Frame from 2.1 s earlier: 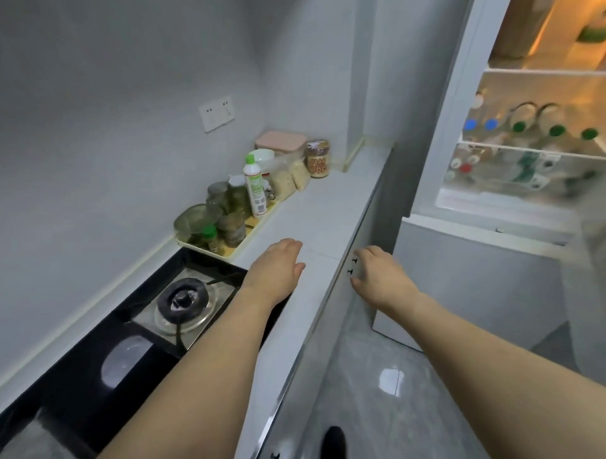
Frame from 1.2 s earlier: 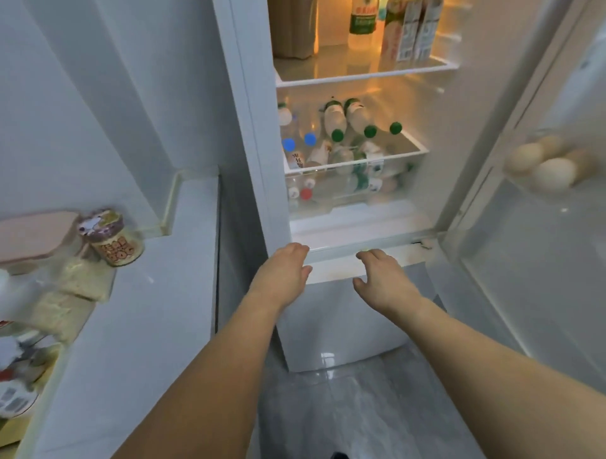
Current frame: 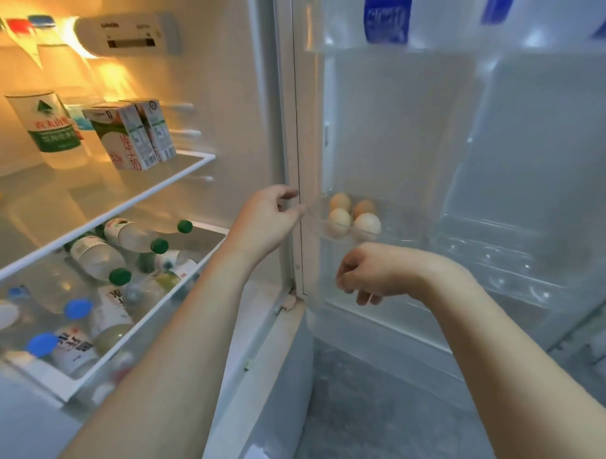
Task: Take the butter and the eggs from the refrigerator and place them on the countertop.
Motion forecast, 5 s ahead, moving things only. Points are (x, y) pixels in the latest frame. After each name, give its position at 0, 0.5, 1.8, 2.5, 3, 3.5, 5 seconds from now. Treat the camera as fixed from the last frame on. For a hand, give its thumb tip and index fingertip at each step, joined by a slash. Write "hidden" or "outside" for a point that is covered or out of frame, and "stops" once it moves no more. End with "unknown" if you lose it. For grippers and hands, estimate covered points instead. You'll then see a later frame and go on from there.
cream egg: (339, 222) (338, 223) (340, 218) (319, 180) (216, 240) outside hidden
pale whitish egg: (366, 227) (365, 229) (367, 224) (377, 158) (283, 175) (135, 431) hidden
left hand: (304, 203)/(298, 187) (341, 214)/(329, 213) (349, 221)/(327, 221) (316, 177)/(322, 185) (206, 239)/(224, 236) outside unknown
right hand: (340, 279)/(340, 285) (361, 207)/(376, 213) (365, 222)/(377, 224) (377, 151)/(378, 158) (291, 163)/(285, 173) (140, 454)/(126, 454) unknown

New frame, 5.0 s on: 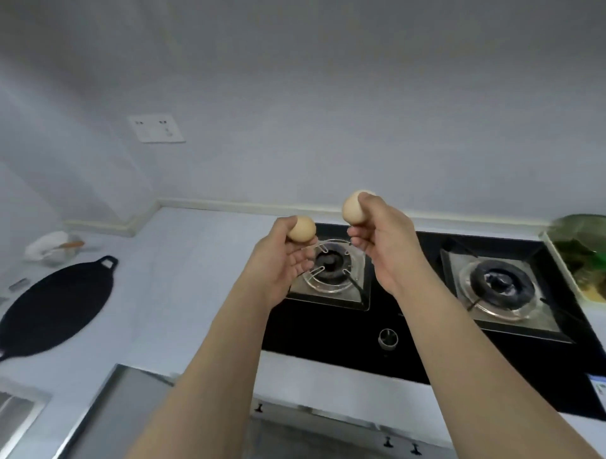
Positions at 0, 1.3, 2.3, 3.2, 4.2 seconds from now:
cream egg: (301, 229) (65, 251) (82, 224) (70, 217) hidden
pale whitish egg: (358, 207) (121, 221) (120, 206) (104, 227) (107, 245)
left hand: (297, 221)/(313, 232) (71, 246)/(92, 252) (87, 221)/(100, 229) (79, 222)/(80, 224) (98, 239)/(91, 237)
right hand: (361, 194)/(352, 205) (119, 209)/(118, 220) (118, 198)/(118, 207) (97, 229)/(106, 228) (106, 245)/(112, 243)

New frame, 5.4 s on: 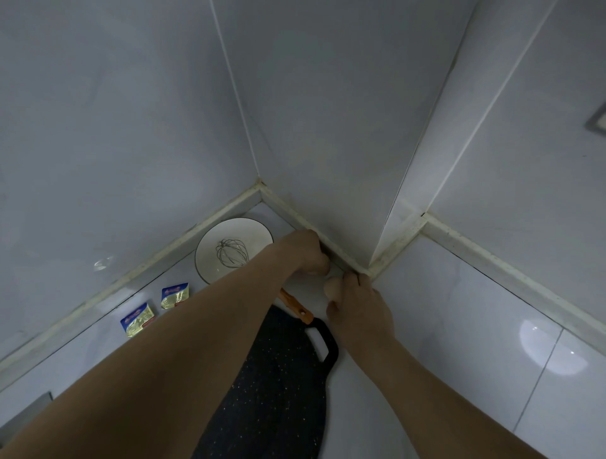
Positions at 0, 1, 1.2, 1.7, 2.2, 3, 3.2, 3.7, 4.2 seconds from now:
cream egg: (323, 266) hidden hidden outside outside hidden hidden hidden hidden
left hand: (324, 267)/(318, 264) (348, 274)/(336, 240) (430, 342)/(403, 287) unknown
right hand: (335, 294)/(342, 283) (418, 368)/(447, 321) outside/(564, 391) unknown

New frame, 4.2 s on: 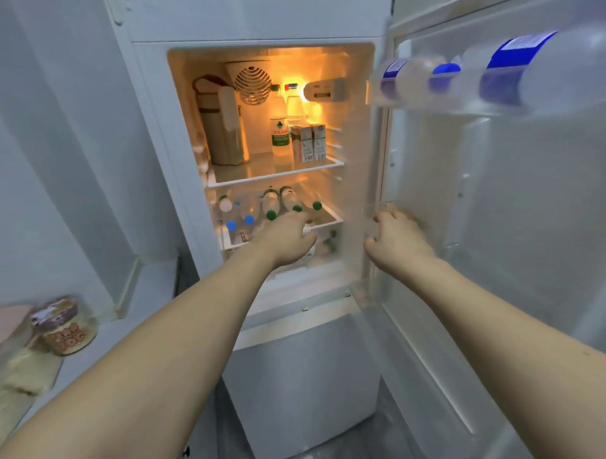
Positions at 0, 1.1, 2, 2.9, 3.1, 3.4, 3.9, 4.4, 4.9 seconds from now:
light brown egg: hidden (393, 213) (390, 206) (185, 281) (127, 374) outside hidden hidden hidden
brown egg: hidden (400, 215) (400, 206) (221, 258) (178, 327) outside hidden hidden hidden
left hand: (315, 231)/(311, 225) (392, 209)/(394, 208) (389, 204)/(392, 201) (208, 286)/(198, 274) (158, 360)/(145, 351) outside unknown
right hand: (372, 237)/(377, 223) (403, 215)/(410, 214) (397, 207)/(405, 205) (228, 252)/(229, 255) (185, 303)/(187, 314) outside unknown

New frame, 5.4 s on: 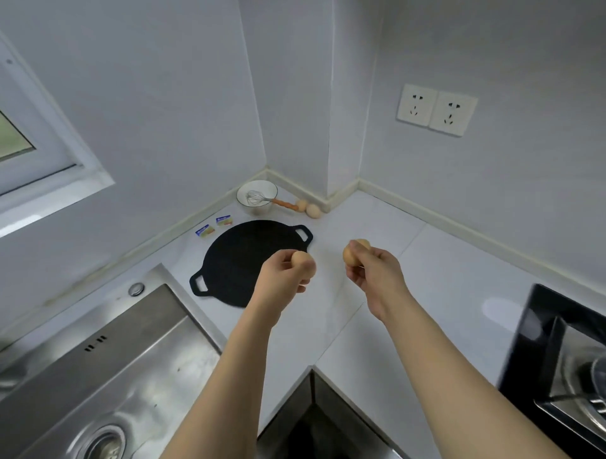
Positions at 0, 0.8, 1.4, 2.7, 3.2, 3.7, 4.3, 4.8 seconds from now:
light brown egg: (303, 263) (279, 221) (284, 218) (294, 212) stops
brown egg: (355, 253) (313, 221) stops
left hand: (310, 263)/(307, 254) (284, 219)/(277, 214) (289, 217)/(286, 213) (297, 214)/(286, 213) (297, 213)/(286, 212) (296, 214)/(286, 213) (296, 215)/(286, 214) (295, 219)/(283, 211)
right hand: (350, 243)/(354, 256) (305, 214)/(313, 216) (302, 217)/(310, 215) (303, 216)/(314, 215) (303, 215)/(315, 214) (303, 216)/(317, 214) (304, 216)/(321, 213) (309, 219)/(327, 215)

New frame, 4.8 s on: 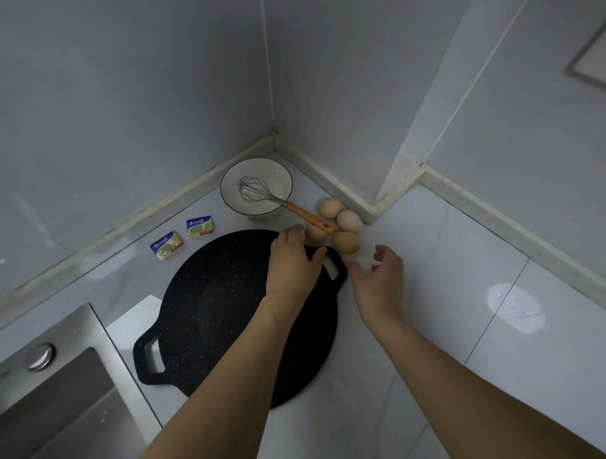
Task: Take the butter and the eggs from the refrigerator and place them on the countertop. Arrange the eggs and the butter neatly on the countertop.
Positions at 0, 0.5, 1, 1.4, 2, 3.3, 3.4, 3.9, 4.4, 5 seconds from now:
left hand: (323, 247)/(301, 227) (336, 284)/(311, 253) outside/(546, 404) unknown
right hand: (348, 253)/(377, 242) (383, 296)/(416, 276) outside unknown

